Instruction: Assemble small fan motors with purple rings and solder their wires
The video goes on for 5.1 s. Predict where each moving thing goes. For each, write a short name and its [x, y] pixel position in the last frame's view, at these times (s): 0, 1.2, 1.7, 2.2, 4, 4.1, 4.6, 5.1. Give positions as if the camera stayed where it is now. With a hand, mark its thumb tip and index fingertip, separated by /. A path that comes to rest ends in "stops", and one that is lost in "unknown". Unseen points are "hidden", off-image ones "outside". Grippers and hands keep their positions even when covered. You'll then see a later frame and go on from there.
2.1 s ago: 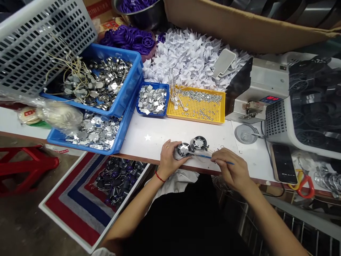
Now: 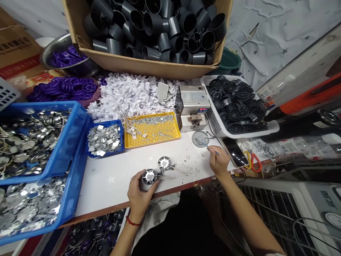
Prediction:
thin blue brush: [209, 149] [202, 161] stops
black cylindrical motor housing: [149, 178] [151, 186] stops
purple plastic ring: hidden hidden hidden hidden [95, 147] [105, 180] [122, 185] [125, 185]
left hand: [156, 179]/[145, 171] [128, 195]/[113, 181] outside outside [81, 142]/[94, 131] [98, 174]/[108, 162] [118, 188]/[122, 170] [134, 184]/[125, 170]

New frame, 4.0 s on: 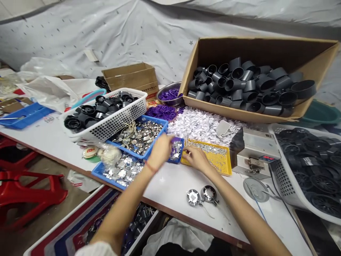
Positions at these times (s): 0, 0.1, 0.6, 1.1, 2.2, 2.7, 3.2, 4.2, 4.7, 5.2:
purple plastic ring: hidden hidden hidden [165, 176] [163, 177] [163, 177] [163, 177] [169, 186] [170, 185] [171, 184]
purple plastic ring: [176, 147] [170, 172] [176, 183] [179, 184] [180, 181] [185, 180] stops
left hand: [168, 141]/[175, 137] [165, 165]/[171, 161] [170, 183]/[175, 172] [181, 188]/[179, 173] [181, 183]/[178, 181] [186, 185]/[179, 181] [172, 185]/[168, 174] [177, 190]/[172, 179] stops
right hand: [184, 156]/[182, 152] [178, 153]/[176, 151] [181, 171]/[180, 171] [183, 178]/[181, 179] [184, 180]/[183, 180] [178, 168]/[180, 165] [173, 151]/[175, 151] [177, 183]/[175, 184] [176, 183]/[173, 180] [176, 180]/[176, 177]

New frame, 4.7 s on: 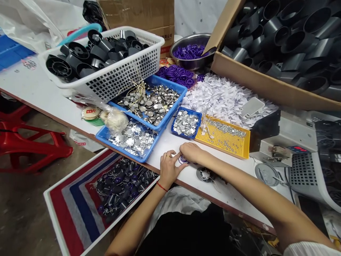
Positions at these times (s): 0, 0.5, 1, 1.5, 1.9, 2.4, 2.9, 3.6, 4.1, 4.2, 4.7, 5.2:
purple plastic ring: [183, 159] [184, 158] [186, 154] [190, 157] [190, 157] [187, 159] [196, 164] [200, 164] [205, 163] [204, 161] [210, 167] [220, 185]
white wire with metal tab: hidden hidden hidden [229, 108] [225, 145] [221, 183] [212, 179] [214, 172] [212, 174] [213, 177] [213, 172] [221, 184]
left hand: [186, 161]/[182, 153] [185, 162]/[180, 152] [182, 158]/[179, 148] [210, 119]/[210, 119] [227, 141]/[219, 137] [191, 163]/[185, 154] [200, 165]/[196, 158] [206, 168]/[200, 156] [208, 166]/[207, 159] [207, 164]/[206, 157] [211, 173]/[210, 158] [230, 187]/[227, 176]
right hand: [185, 157]/[182, 154] [185, 154]/[185, 151] [219, 116]/[214, 115] [231, 106]/[230, 105] [234, 154]/[232, 150] [216, 184]/[214, 187] [213, 183]/[215, 189] [221, 176]/[219, 181] [216, 185]/[209, 174] [219, 187]/[209, 179] [221, 172]/[214, 166] [236, 188]/[227, 180]

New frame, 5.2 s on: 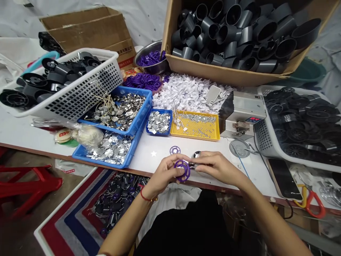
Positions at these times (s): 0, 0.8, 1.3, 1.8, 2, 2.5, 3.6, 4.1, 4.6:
purple plastic ring: [182, 171] [172, 159] [168, 159] [176, 169] [169, 154] [170, 158] [175, 162] [188, 162] [187, 163]
white wire with metal tab: [183, 169] hidden hidden hidden hidden hidden hidden hidden [187, 162]
left hand: [188, 169]/[189, 161] [178, 158]/[177, 152] [173, 155]/[170, 148] [184, 169]/[182, 160] [178, 155]/[174, 146] [176, 156]/[173, 149] [180, 163]/[177, 153] [190, 163]/[190, 154] [191, 171]/[184, 152]
right hand: [196, 170]/[191, 165] [185, 160]/[185, 161] [189, 166]/[188, 165] [195, 182]/[196, 180] [189, 163]/[192, 165] [185, 163]/[187, 163] [188, 166]/[189, 165] [199, 170]/[197, 165] [193, 173]/[199, 165]

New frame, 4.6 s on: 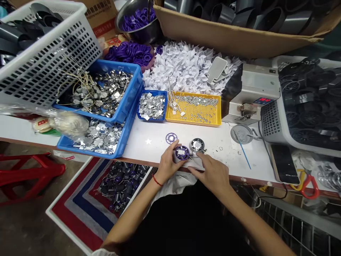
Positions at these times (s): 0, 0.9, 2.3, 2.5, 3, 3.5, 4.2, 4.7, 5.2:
purple plastic ring: [171, 138] [171, 138] [171, 138] [171, 138] [171, 138] [168, 140] [170, 143] [176, 144] [180, 139]
white wire with metal tab: hidden hidden [179, 100] [188, 99] [186, 121] [202, 143] [188, 149] [189, 149] [188, 144]
left hand: [187, 159]/[179, 140] [181, 158]/[178, 148] [176, 93]/[176, 103] [174, 91]/[175, 100] [180, 112]/[179, 115] [173, 138]/[167, 130] [175, 145]/[173, 133] [180, 146]/[180, 136] [182, 145]/[176, 128]

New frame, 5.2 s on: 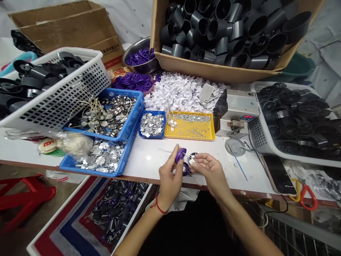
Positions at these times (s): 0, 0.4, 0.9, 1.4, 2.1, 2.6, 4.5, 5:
black cylindrical motor housing: [193, 159] [193, 159] [197, 159] [195, 159] [196, 158] [197, 158] [199, 152] [200, 153]
purple plastic ring: [181, 155] [189, 167] [191, 152] [191, 150] [190, 153] [199, 156] [201, 150] [201, 151]
white wire with metal tab: [188, 159] [191, 164] hidden hidden hidden [198, 157] [200, 150] [201, 151]
orange electric screwdriver: hidden hidden hidden hidden hidden hidden [339, 89] [278, 111]
left hand: [183, 160]/[176, 145] [192, 164]/[192, 154] [197, 153]/[198, 143] [195, 150]/[192, 142] [193, 156]/[189, 145] [202, 156]/[201, 151] [202, 155]/[203, 148] [201, 157]/[202, 147]
right hand: [192, 163]/[194, 158] [201, 169]/[197, 158] [201, 161]/[197, 161] [196, 156]/[196, 156] [200, 160]/[198, 158] [204, 166]/[204, 160] outside/[314, 86] [249, 110]/[255, 109]

